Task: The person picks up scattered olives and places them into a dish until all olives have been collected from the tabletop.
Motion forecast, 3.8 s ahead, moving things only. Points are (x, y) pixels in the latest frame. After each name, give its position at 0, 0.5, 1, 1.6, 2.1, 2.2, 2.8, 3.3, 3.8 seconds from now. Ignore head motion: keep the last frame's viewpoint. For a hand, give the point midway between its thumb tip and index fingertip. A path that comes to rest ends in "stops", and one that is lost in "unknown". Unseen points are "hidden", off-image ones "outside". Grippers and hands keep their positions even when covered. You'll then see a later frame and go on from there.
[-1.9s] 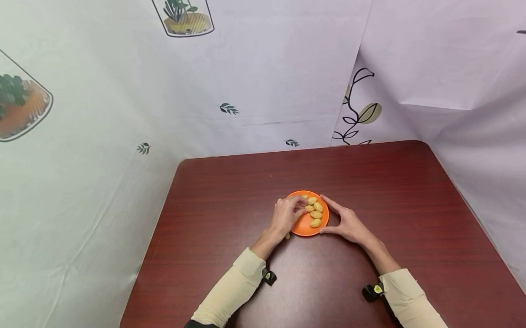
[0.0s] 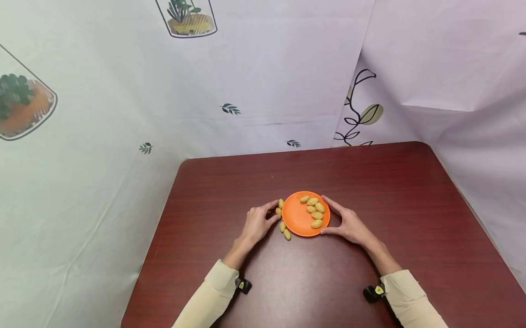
yellow-green olive: (279, 211) (278, 210) (277, 212) (274, 210) (279, 204) (281, 204) (293, 204) (299, 205) (301, 206)
left hand: (277, 209) (276, 209) (276, 212) (273, 211) (279, 206) (281, 206) (292, 204) (297, 206) (297, 207)

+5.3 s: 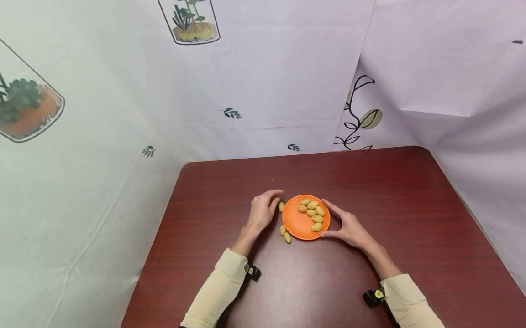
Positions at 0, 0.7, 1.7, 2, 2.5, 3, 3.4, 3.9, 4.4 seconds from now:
yellow-green olive: (281, 207) (281, 207) (280, 207) (279, 209) (277, 207) (284, 202) (291, 204) stops
left hand: (278, 196) (280, 203) (280, 208) (279, 210) (276, 207) (283, 202) (288, 203) stops

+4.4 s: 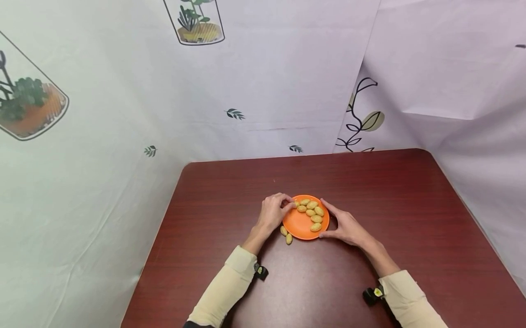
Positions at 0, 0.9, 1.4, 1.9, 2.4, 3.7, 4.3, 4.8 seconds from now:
yellow-green olive: (284, 231) (284, 231) (284, 231) (283, 230) (280, 229) (303, 220) (308, 221) (308, 221)
left hand: (292, 205) (278, 215) (281, 227) (282, 230) (279, 230) (304, 221) (307, 223) (301, 219)

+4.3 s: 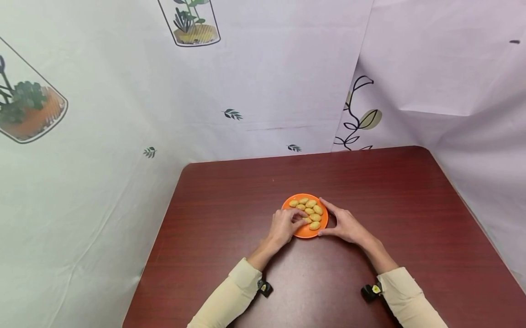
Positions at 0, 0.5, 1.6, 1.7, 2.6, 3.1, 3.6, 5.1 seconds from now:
yellow-green olive: (288, 238) (288, 238) (288, 238) (288, 238) (288, 237) (286, 236) (278, 228) (297, 214)
left hand: (306, 221) (300, 218) (278, 226) (280, 229) (286, 238) (284, 236) (276, 229) (296, 216)

